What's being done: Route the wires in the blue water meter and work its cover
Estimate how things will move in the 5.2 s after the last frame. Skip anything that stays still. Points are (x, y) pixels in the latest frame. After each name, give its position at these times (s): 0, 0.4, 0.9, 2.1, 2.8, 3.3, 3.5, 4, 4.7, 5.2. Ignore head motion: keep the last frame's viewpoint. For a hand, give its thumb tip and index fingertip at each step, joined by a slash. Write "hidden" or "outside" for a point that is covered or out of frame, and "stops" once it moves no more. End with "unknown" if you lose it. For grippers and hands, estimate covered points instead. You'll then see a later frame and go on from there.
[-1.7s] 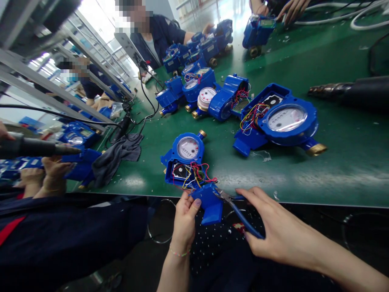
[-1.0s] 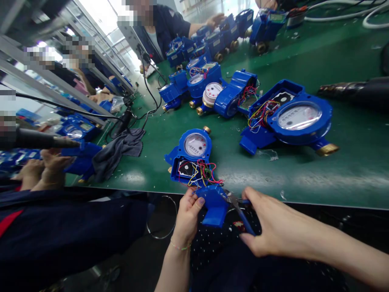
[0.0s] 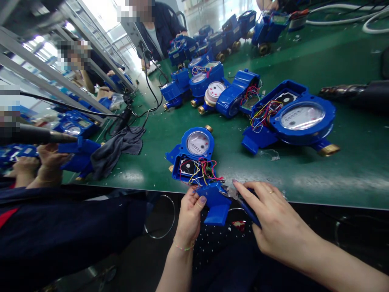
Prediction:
blue plastic meter cover: (216, 204) (218, 202) (220, 200) (220, 201) (219, 201) (221, 200) (221, 200) (228, 180) (223, 182) (220, 188)
blue-handled cutting pliers: (241, 201) (241, 202) (240, 196) (241, 194) (234, 192) (252, 181) (257, 176) (253, 162) (254, 162) (256, 177)
left hand: (207, 194)/(203, 184) (207, 195)/(203, 184) (209, 195)/(206, 186) (210, 196)/(207, 185) (210, 196)/(206, 186) (210, 196)/(206, 187) (210, 196)/(205, 187) (221, 191)/(212, 185) (219, 181)/(213, 181) (214, 187)/(210, 188)
right hand: (259, 216)/(235, 183) (258, 227)/(237, 185) (262, 220)/(240, 188) (263, 220)/(240, 194) (259, 208)/(241, 199) (276, 202)/(256, 194) (271, 191)/(257, 177) (242, 185)/(238, 187) (259, 183)/(260, 158) (274, 186)/(263, 170)

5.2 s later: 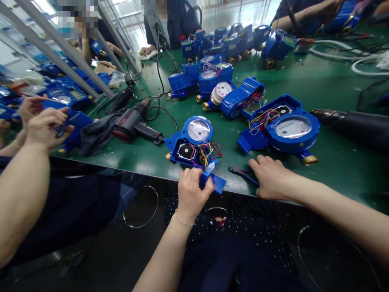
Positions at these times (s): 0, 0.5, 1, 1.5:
blue-handled cutting pliers: (246, 174) (234, 193) (234, 190) (233, 193)
left hand: (208, 177)/(204, 177) (207, 179)/(201, 170) (206, 181)/(202, 174) (205, 178)/(199, 169)
right hand: (259, 185)/(253, 170) (248, 195)/(236, 181) (248, 195)/(237, 186) (246, 196)/(239, 187)

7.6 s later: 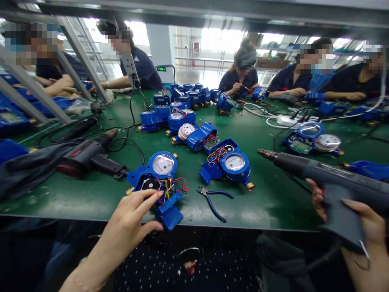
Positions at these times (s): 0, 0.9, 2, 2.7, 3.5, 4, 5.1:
blue-handled cutting pliers: (211, 200) (205, 213) (184, 222) (185, 221) (184, 222) (183, 216) (187, 224)
left hand: (160, 221)/(161, 194) (164, 214)/(159, 205) (159, 216)/(160, 212) stops

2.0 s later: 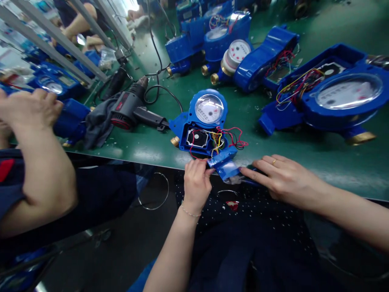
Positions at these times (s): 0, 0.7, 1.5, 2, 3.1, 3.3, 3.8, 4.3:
right hand: (265, 176)/(242, 170) (271, 181)/(244, 168) (269, 184)/(242, 168) (268, 176)/(244, 163) (268, 185)/(248, 170) (268, 186)/(249, 171) (268, 178)/(250, 161) (267, 182)/(246, 159)

